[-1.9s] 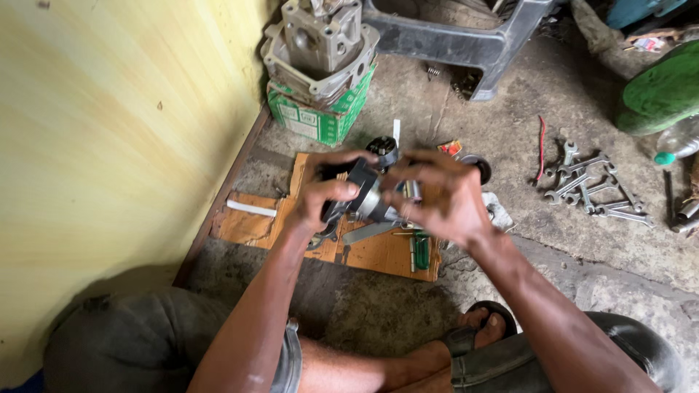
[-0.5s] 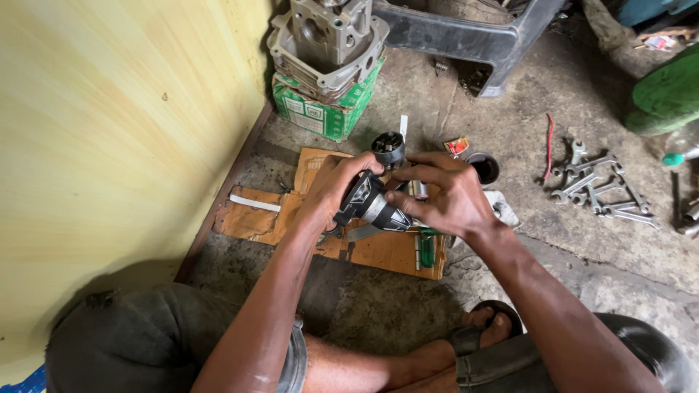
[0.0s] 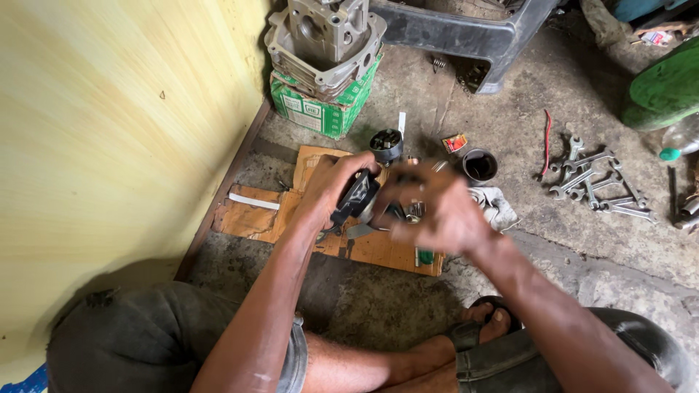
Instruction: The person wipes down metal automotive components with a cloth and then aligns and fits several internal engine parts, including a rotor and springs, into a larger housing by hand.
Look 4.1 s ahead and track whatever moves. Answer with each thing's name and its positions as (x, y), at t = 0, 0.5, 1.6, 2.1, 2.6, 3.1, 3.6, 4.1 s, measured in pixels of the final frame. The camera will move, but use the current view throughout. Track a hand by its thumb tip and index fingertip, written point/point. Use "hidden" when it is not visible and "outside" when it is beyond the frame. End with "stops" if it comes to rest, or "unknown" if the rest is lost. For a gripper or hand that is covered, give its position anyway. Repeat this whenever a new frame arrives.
black starter motor nose housing with silver band: (359, 199) (353, 193) (341, 164) (323, 159) (295, 160) (292, 170) (282, 188) (271, 195)
folded maroon sandpaper: (382, 205) (370, 213) (409, 182) (402, 213) (395, 244) (396, 258) stops
steel starter drive pinion gear: hidden hidden (364, 204) (364, 204) (364, 204) (364, 204) (357, 202) (366, 189)
round dark metal end plate: (318, 227) (318, 227) (318, 227) (318, 227) (318, 227) (318, 227) (318, 227) (306, 244)
left hand: (369, 166)/(367, 176) (368, 161)/(370, 173) (325, 137)/(334, 133) (320, 126)/(347, 131) (302, 117)/(326, 125) (310, 137)/(307, 129) (294, 174)/(293, 162) (318, 216)/(327, 183)
right hand: (385, 217)/(377, 212) (376, 238)/(372, 219) (416, 156)/(408, 177) (389, 190)/(394, 183) (392, 272)/(393, 248) (405, 207)/(393, 203) (363, 219)/(366, 182) (363, 193)/(370, 183)

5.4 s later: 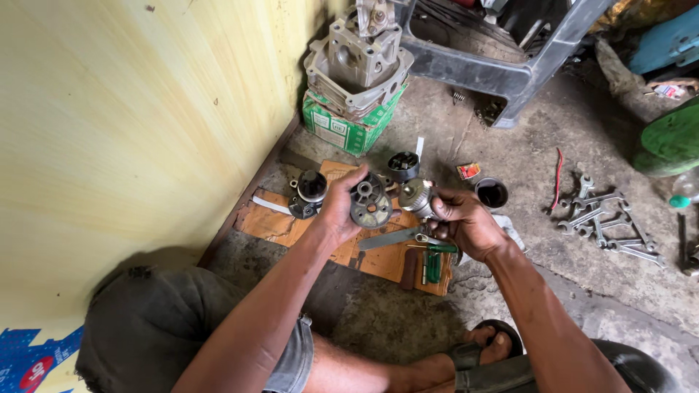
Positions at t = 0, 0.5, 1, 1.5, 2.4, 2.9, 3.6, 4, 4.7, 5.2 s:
black starter motor nose housing with silver band: (309, 193) (309, 193) (309, 193) (309, 193) (309, 193) (309, 193) (452, 178) (441, 170) (407, 175) (407, 178)
steel starter drive pinion gear: (418, 198) (408, 200) (401, 196) (406, 199) (315, 141) (295, 135) (382, 185) (391, 189) hidden hidden
round dark metal end plate: (370, 203) (388, 201) (389, 209) (386, 214) (321, 168) (294, 163) (384, 207) (394, 205) stops
left hand: (369, 166)/(384, 171) (385, 168)/(404, 179) (379, 163)/(403, 191) (393, 178)/(382, 181) (292, 118)/(326, 126) (265, 113)/(308, 114) (375, 159)/(385, 171) (375, 162)/(390, 185) (360, 162)/(395, 172) (354, 159)/(399, 163)
right hand: (435, 199)/(419, 193) (417, 193)/(419, 218) (403, 216)/(396, 198) (412, 210)/(412, 187) (361, 215)/(365, 193) (320, 194)/(329, 164) (473, 170)/(450, 160) (447, 176)/(444, 155) (410, 191)/(427, 157) (404, 197)/(421, 157)

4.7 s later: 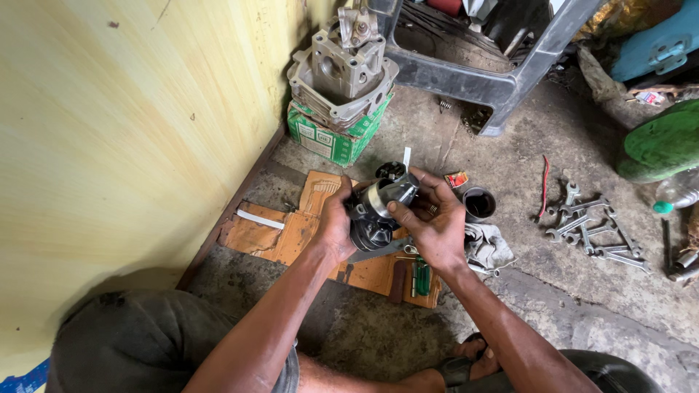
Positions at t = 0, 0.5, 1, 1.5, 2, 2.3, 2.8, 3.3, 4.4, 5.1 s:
black starter motor nose housing with silver band: (384, 200) (381, 203) (381, 203) (386, 198) (381, 200) (379, 203) (378, 207) (359, 200) (315, 172) (373, 197)
round dark metal end plate: (370, 234) (369, 232) (368, 231) (369, 227) (365, 229) (365, 231) (366, 237) (352, 228) (325, 203) (363, 228)
small metal screw: hidden hidden hidden hidden hidden hidden hidden hidden (381, 226) (384, 212)
left hand: (344, 177)/(381, 187) (338, 174)/(384, 178) (338, 172)/(381, 175) (333, 168)/(379, 171) (330, 169)/(376, 176) (334, 169)/(381, 174) (363, 179)/(390, 187) (339, 171)/(371, 172) (290, 149)/(324, 149) (344, 169)/(371, 178)
right hand: (394, 207)/(411, 172) (388, 214)/(405, 173) (396, 218)/(403, 183) (409, 200)/(414, 171) (408, 205)/(410, 179) (403, 209)/(407, 181) (396, 209)/(400, 183) (389, 200)/(398, 167) (386, 234)/(382, 224) (396, 220)/(386, 210)

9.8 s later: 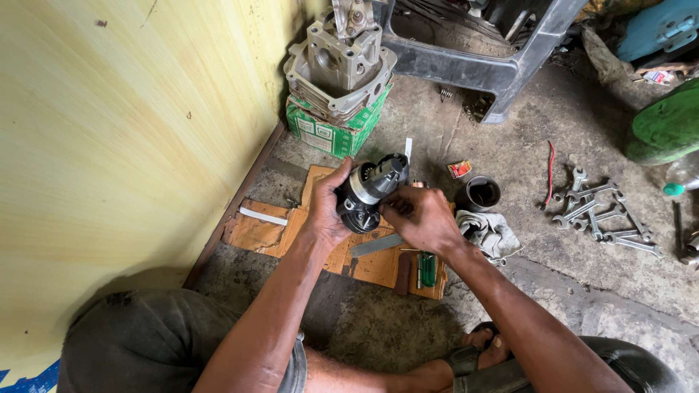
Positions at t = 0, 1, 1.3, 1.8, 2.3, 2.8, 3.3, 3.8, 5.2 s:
black starter motor nose housing with silver band: (370, 184) (313, 157) (285, 151) (317, 162) (350, 176) (362, 179) (364, 179) (358, 182) (365, 181)
round dark metal end plate: (362, 219) (320, 191) (300, 185) (326, 196) (350, 210) (355, 214) stops
small metal screw: hidden hidden (338, 196) (367, 198) (400, 201) (368, 206) (366, 203) hidden (369, 203)
left hand: (344, 159)/(370, 166) (285, 139)/(311, 139) (250, 138)/(281, 133) (288, 142)/(315, 143) (324, 153)/(351, 157) (338, 155)/(364, 160) (342, 162)/(368, 168) (338, 158)/(357, 166) (344, 162)/(357, 167)
right hand: (390, 210)/(386, 203) (361, 216)/(358, 206) (331, 203)/(338, 192) (374, 226)/(373, 220) (409, 199)/(399, 198) (374, 211)/(372, 207) (370, 209)/(372, 205) (387, 197)/(378, 189) (381, 206)/(379, 201)

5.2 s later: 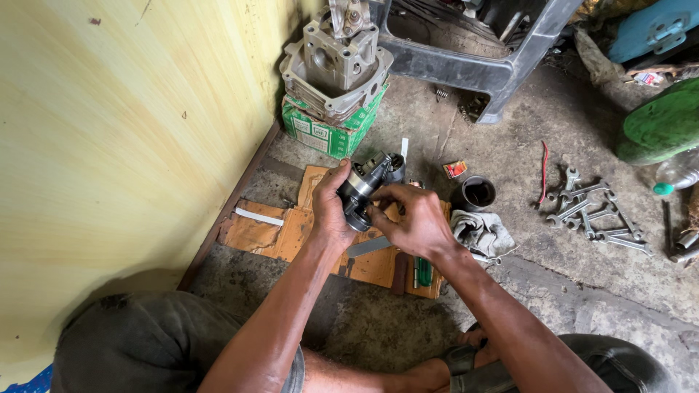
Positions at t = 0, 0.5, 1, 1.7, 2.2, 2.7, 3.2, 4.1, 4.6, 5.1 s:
black starter motor nose housing with silver band: (363, 182) (366, 182) (363, 184) (353, 183) (336, 182) stops
left hand: (342, 162)/(355, 167) (346, 163)/(355, 168) (344, 162)/(362, 165) (340, 169)/(358, 170) (318, 164)/(357, 165) (316, 163)/(353, 168) (316, 159)/(358, 169) (318, 156)/(365, 168) (321, 161)/(362, 170) (319, 166)/(365, 173)
right hand: (379, 207)/(376, 202) (374, 207)/(378, 204) (392, 199)/(388, 197) (409, 189)/(405, 175) (399, 189)/(398, 173) (398, 191)/(400, 181) (393, 187)/(392, 183) (398, 180)/(394, 209) stops

